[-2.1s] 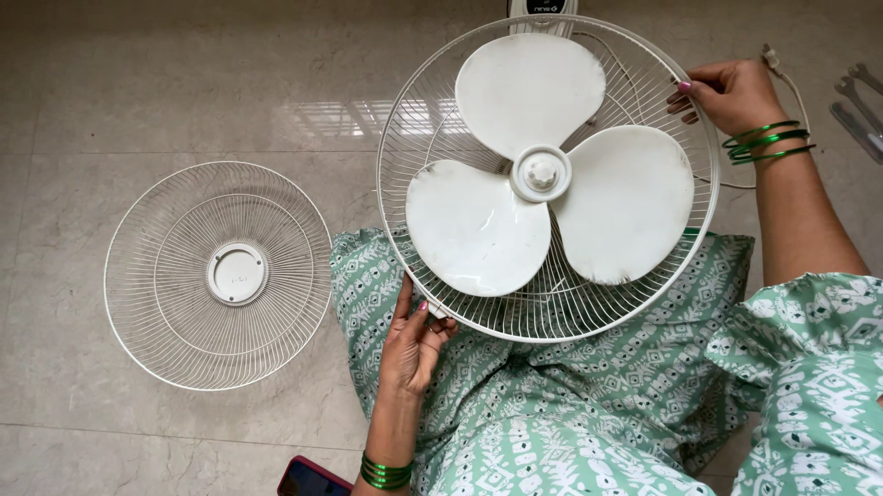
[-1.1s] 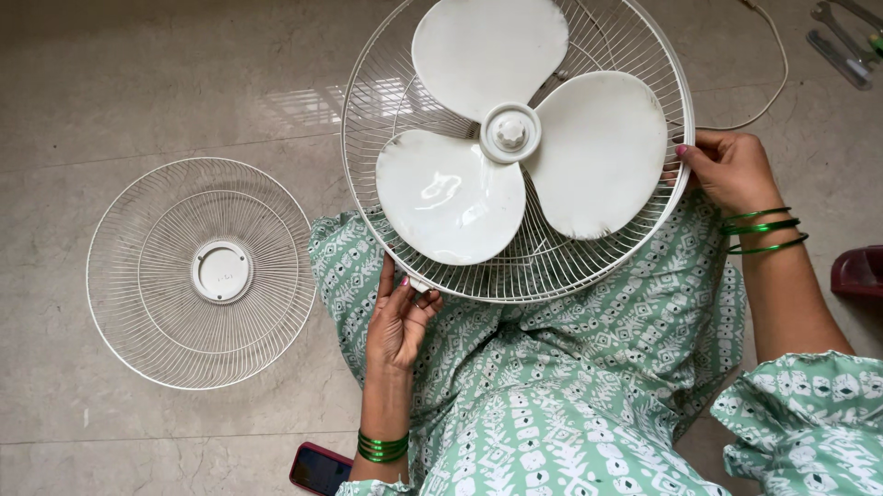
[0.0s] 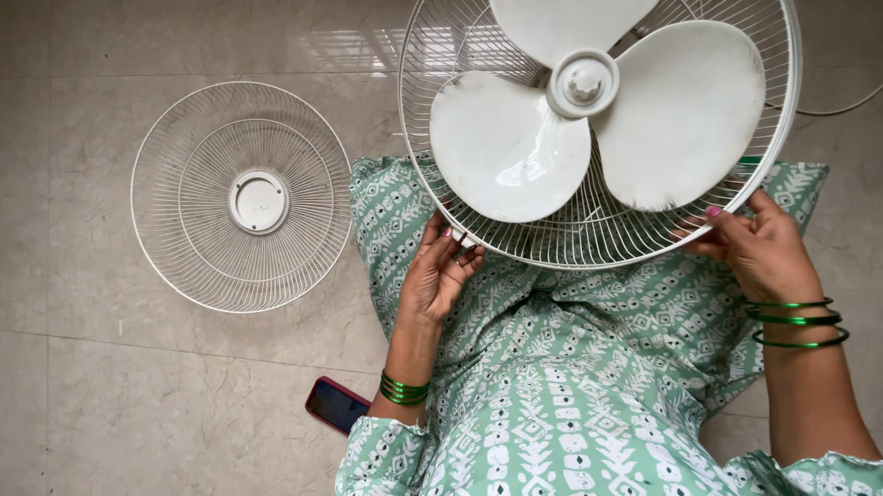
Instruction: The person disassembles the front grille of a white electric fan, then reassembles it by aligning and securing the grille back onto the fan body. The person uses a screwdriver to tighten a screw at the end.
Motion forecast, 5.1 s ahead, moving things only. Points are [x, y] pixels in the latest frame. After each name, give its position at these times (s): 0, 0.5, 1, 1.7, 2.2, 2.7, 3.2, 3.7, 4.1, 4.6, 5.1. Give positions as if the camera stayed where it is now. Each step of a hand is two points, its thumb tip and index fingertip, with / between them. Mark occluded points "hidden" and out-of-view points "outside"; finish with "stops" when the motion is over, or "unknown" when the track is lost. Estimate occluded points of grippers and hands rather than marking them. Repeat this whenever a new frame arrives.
white wire front fan grille: [244, 197] [244, 197] [244, 197] [244, 197] [244, 197] [244, 197] [232, 194] [149, 248] [113, 94] outside [626, 36]
white electric fan with blades and rear guard: [586, 88] [585, 84] [586, 82] [586, 82] [579, 80] [561, 76] [523, 98] [555, 67] [556, 76] [558, 93] [569, 95]
right hand: [714, 208]/[711, 190] [711, 206]/[709, 193] [688, 223]/[692, 199] [668, 240]/[689, 201] [684, 229]/[707, 205] [361, 262]/[328, 223] [332, 273]/[312, 257] [160, 283]/[157, 272] outside [860, 72]/[874, 66] [749, 190]/[757, 178]

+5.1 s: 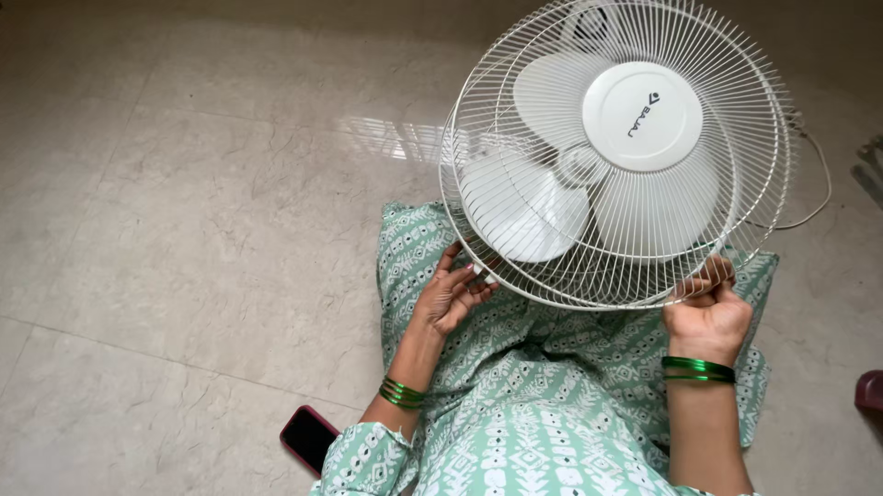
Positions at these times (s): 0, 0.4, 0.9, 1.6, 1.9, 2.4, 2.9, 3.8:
white wire front fan grille: [628, 142] [624, 140] [608, 147] [637, 143] [621, 147] [615, 149] [615, 146] [637, 136]
white electric fan with blades and rear guard: [582, 171] [586, 169] [589, 161] [588, 168] [587, 168] [589, 165] [594, 166] [605, 162]
right hand: [722, 273]/[727, 262] [722, 266]/[724, 262] [687, 276]/[688, 264] [713, 286]/[720, 285] [704, 285]/[710, 281] [699, 283]/[701, 281] [704, 279]/[691, 275] [596, 290]/[607, 214]

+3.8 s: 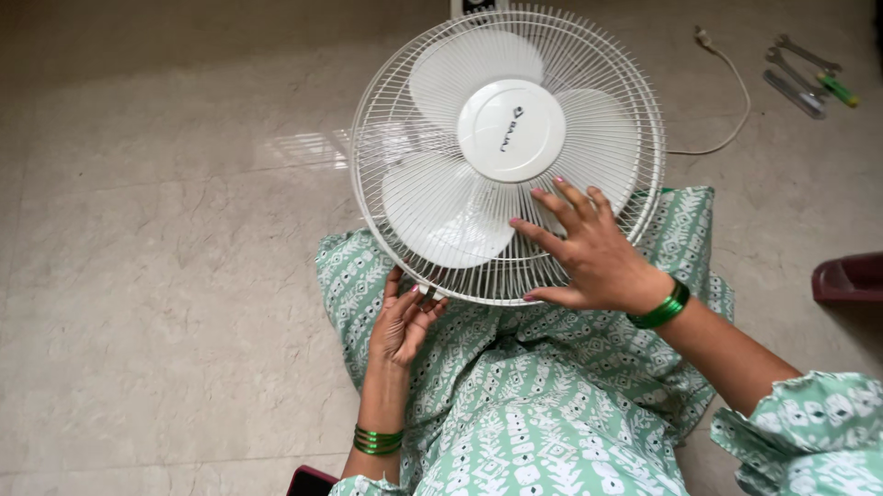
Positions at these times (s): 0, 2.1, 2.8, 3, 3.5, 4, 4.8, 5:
white wire front fan grille: [513, 145] [534, 125] stops
white electric fan with blades and rear guard: [504, 163] [495, 161] [492, 162] [492, 162] [464, 169] [463, 172] [448, 186] [447, 180]
yellow screwdriver: hidden [643, 236] [495, 293] [426, 243] [340, 248] [340, 253] [352, 244] [342, 249]
left hand: [417, 289]/[404, 261] [395, 283]/[387, 256] [402, 279]/[395, 250] [410, 275]/[404, 247] stops
right hand: [530, 296]/[515, 222] [626, 260]/[625, 245] [506, 293]/[507, 279] [440, 239]/[429, 230] [333, 247]/[318, 227] [324, 255]/[321, 233] [340, 245]/[356, 228] [324, 249]/[315, 226]

